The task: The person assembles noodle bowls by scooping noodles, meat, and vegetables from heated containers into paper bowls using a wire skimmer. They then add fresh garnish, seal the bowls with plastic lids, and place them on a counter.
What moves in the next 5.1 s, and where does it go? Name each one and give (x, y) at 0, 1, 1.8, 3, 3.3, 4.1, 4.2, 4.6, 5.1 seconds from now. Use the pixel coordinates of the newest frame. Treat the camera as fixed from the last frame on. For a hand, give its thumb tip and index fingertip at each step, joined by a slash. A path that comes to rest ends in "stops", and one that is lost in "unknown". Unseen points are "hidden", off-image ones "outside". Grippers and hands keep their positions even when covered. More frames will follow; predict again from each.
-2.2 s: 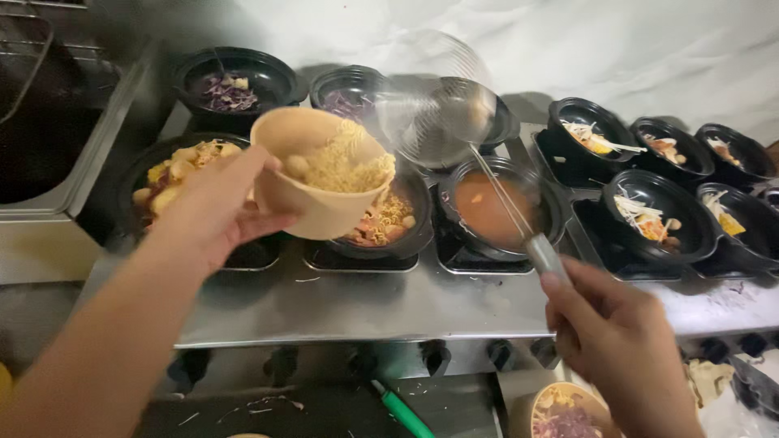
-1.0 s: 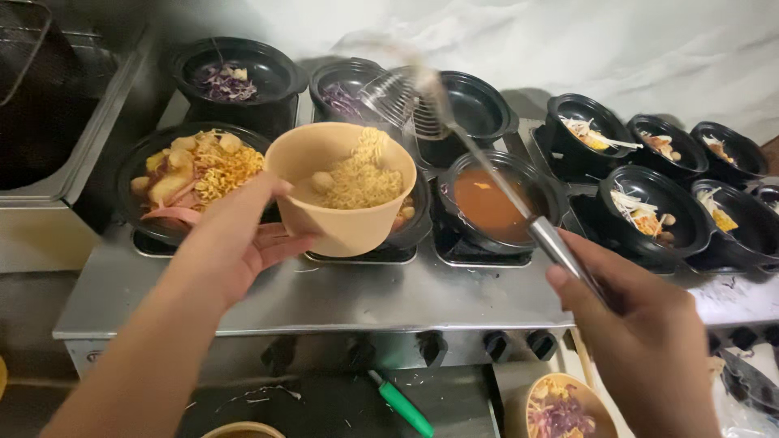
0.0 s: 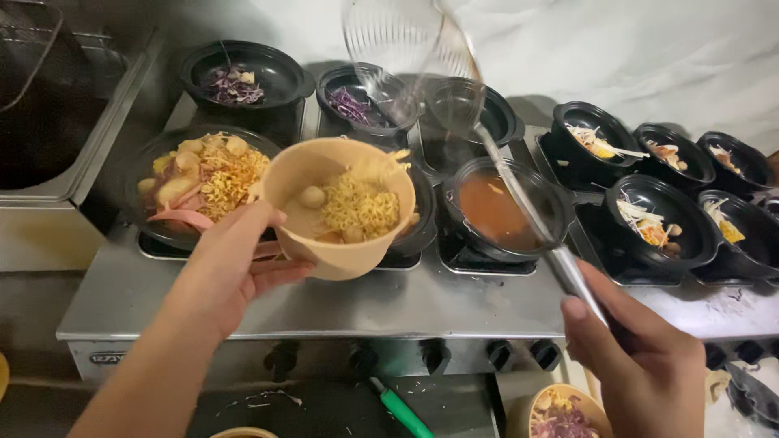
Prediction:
wire skimmer with metal handle: (483, 136) (418, 177) (430, 182) (432, 229) (437, 235) (509, 134) (517, 112) (481, 176) (503, 125)
kraft paper bowl with noodles: (337, 207) (281, 263) (309, 278) (310, 280) (305, 278) (298, 168) (318, 159) (360, 164) (363, 168)
left hand: (274, 214)/(289, 213) (214, 305)/(241, 306) (242, 311)/(259, 307) (240, 314)/(262, 312) (237, 311)/(257, 305) (259, 181)/(235, 166) (282, 166)/(252, 154) (331, 167)/(303, 159) (319, 179)/(306, 171)
right hand: (574, 306)/(580, 268) (505, 239)/(491, 201) (498, 238)/(502, 227) (510, 250)/(502, 274) (530, 255)/(510, 284) (644, 178)/(614, 206) (643, 144)/(592, 181) (593, 204)/(590, 235) (626, 193)/(625, 163)

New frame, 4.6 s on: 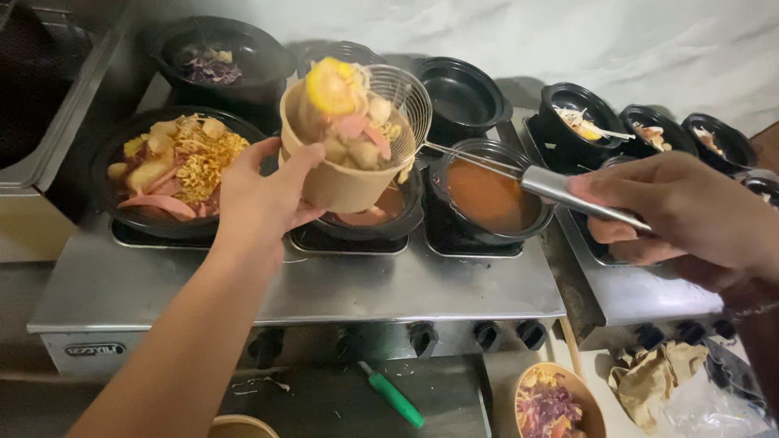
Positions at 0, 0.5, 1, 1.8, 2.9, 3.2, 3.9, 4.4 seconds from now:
wire skimmer with metal handle: (469, 159) (490, 107) (462, 161) (497, 79) (514, 122) (447, 210) (452, 133) (411, 176)
kraft paper bowl with noodles: (346, 148) (349, 152) (366, 156) (349, 163) (335, 151) (310, 134) (250, 178) (212, 206)
left hand: (315, 151)/(287, 143) (302, 164)/(290, 156) (290, 131)/(299, 146) (280, 147)/(290, 156) (273, 155)/(279, 154) (273, 158)/(245, 135) (187, 213)/(193, 200) (147, 259)/(165, 244)
right hand: (579, 186)/(576, 218) (612, 175)/(611, 145) (529, 202)/(516, 216) (580, 193)/(565, 180) (580, 227)/(570, 209) (528, 284)/(516, 307) (538, 215)/(536, 187) (491, 205)/(486, 187)

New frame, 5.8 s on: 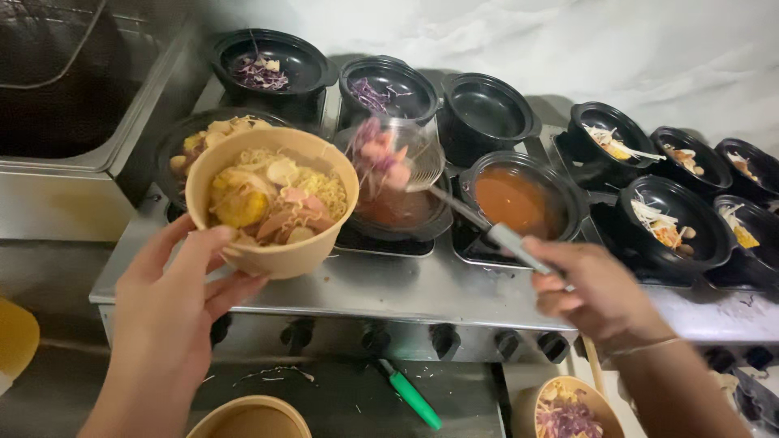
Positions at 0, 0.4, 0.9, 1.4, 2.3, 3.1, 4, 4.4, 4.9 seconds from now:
wire skimmer with metal handle: (448, 198) (520, 120) (495, 142) (509, 123) (479, 193) (515, 255) outside (501, 429) (499, 419)
kraft paper bowl with noodles: (271, 201) (355, 149) (382, 161) (383, 166) (381, 210) (392, 324) outside (421, 437) (421, 437)
larger empty kraft paper bowl: (250, 421) (250, 421) (250, 421) (250, 421) (250, 421) (250, 421) (250, 421) (250, 421) outside
left hand: (215, 228)/(211, 219) (305, 160)/(289, 149) (324, 173)/(309, 162) (321, 187)/(312, 172) (315, 234)/(310, 216) (335, 325)/(320, 288) (342, 418)/(331, 384) (325, 403)/(331, 390) outside/(185, 424)
right hand: (535, 242)/(532, 263) (648, 182)/(606, 204) (599, 240)/(611, 200) (654, 234)/(653, 211) (637, 312)/(637, 272) outside outside outside outside

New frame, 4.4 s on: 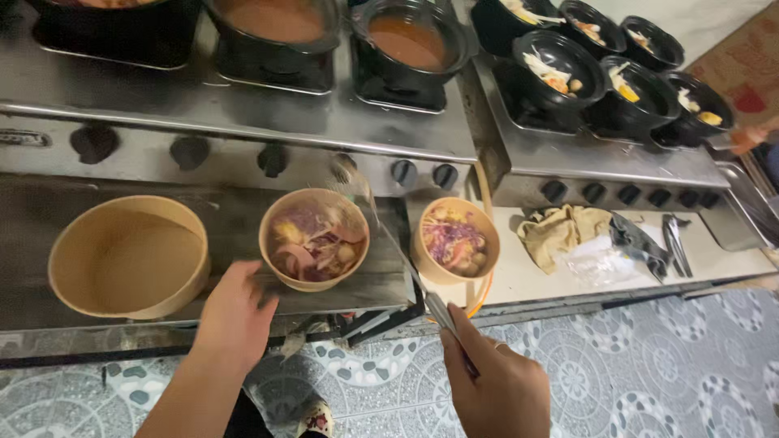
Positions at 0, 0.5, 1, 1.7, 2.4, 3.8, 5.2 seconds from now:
wire skimmer with metal handle: (399, 249) (417, 273) outside (368, 75) (388, 49) (432, 316) outside
larger empty kraft paper bowl: (129, 258) (116, 260) (87, 141) (38, 133) (108, 141) (134, 188) outside
left hand: (250, 263)/(262, 262) (133, 326)/(114, 295) (122, 237)/(137, 212) (99, 241)/(116, 214) (142, 243)/(154, 208) (116, 260)/(123, 236) (67, 174)/(96, 175)
right hand: (448, 339)/(452, 305) (456, 370)/(464, 347) (407, 58)/(419, 32) (434, 93)/(437, 111) (476, 14)/(488, 22) (512, 389)/(525, 389) (255, 43)/(266, 15)

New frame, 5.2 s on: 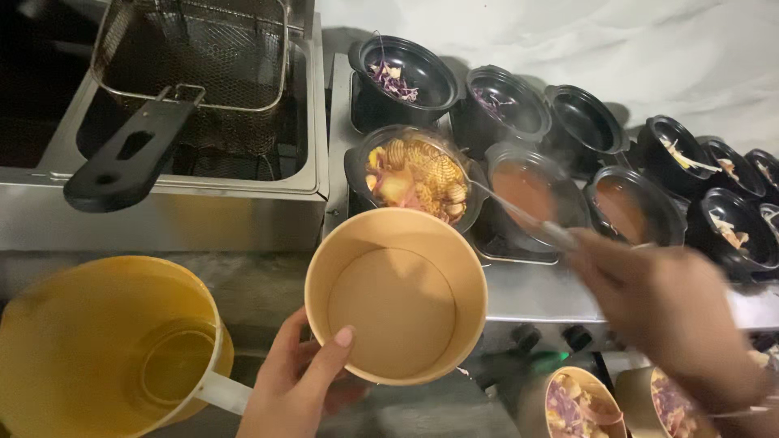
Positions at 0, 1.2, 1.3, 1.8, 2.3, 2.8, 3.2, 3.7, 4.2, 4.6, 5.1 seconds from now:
wire skimmer with metal handle: (481, 190) (491, 167) (473, 170) (493, 171) (482, 180) (471, 184) (462, 185) (495, 159) (468, 191) (468, 208) (505, 162)
larger empty kraft paper bowl: (396, 296) (393, 290) (394, 291) (379, 283) (368, 281) (358, 284) (357, 289) (364, 284) (365, 287) (366, 286) (359, 282)
left hand: (341, 333)/(327, 311) (354, 331)/(334, 314) (355, 329)/(335, 314) (338, 319)/(321, 307) (325, 316)/(314, 308) (315, 327)/(303, 313) (313, 326)/(303, 316) (321, 325)/(309, 314) (323, 325)/(309, 313) (323, 324)/(311, 312) (314, 325)/(305, 312)
right hand: (568, 254)/(572, 226) (562, 227)/(560, 201) (544, 224)/(541, 198) (567, 224)/(565, 201) (563, 241)/(562, 221) (531, 227)/(539, 213) (524, 230)/(537, 219) (580, 231)/(580, 207) (566, 262)/(571, 236) (563, 286)/(561, 248) (596, 232)/(596, 206)

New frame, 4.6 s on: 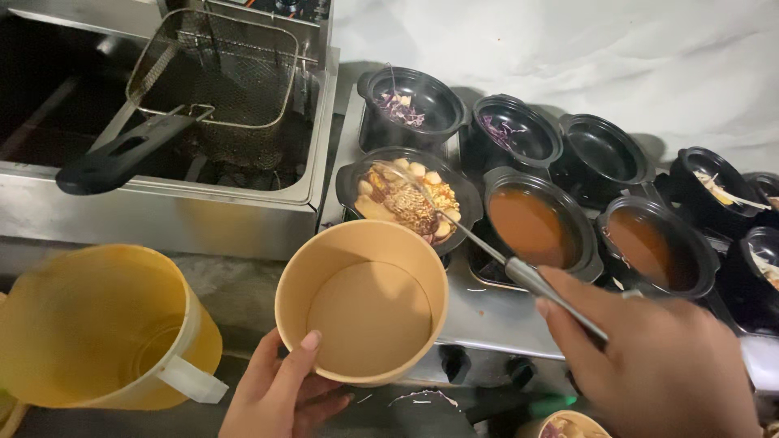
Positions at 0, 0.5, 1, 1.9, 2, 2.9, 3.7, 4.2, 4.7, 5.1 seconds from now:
wire skimmer with metal handle: (460, 229) (499, 184) (456, 211) (489, 182) (483, 181) (495, 187) (478, 228) (455, 245) (461, 240) (489, 208)
larger empty kraft paper bowl: (362, 303) (355, 299) (346, 307) (349, 302) (355, 303) (362, 298) (363, 301) (343, 287) (330, 223) (339, 163)
left hand: (312, 336)/(307, 325) (303, 336)/(300, 324) (295, 342)/(293, 335) (298, 339)/(297, 328) (306, 338)/(302, 325) (309, 333)/(307, 321) (311, 333)/(309, 322) (294, 322)/(298, 319) (299, 248)/(260, 238) (363, 163)/(275, 136)
right hand: (556, 315)/(557, 275) (592, 259)/(596, 232) (548, 275)/(556, 252) (576, 242)/(576, 212) (563, 244)/(562, 212) (575, 239)/(574, 211) (553, 268)/(550, 268) (514, 303)/(505, 316) (539, 292)/(525, 311) (575, 267)/(543, 277)

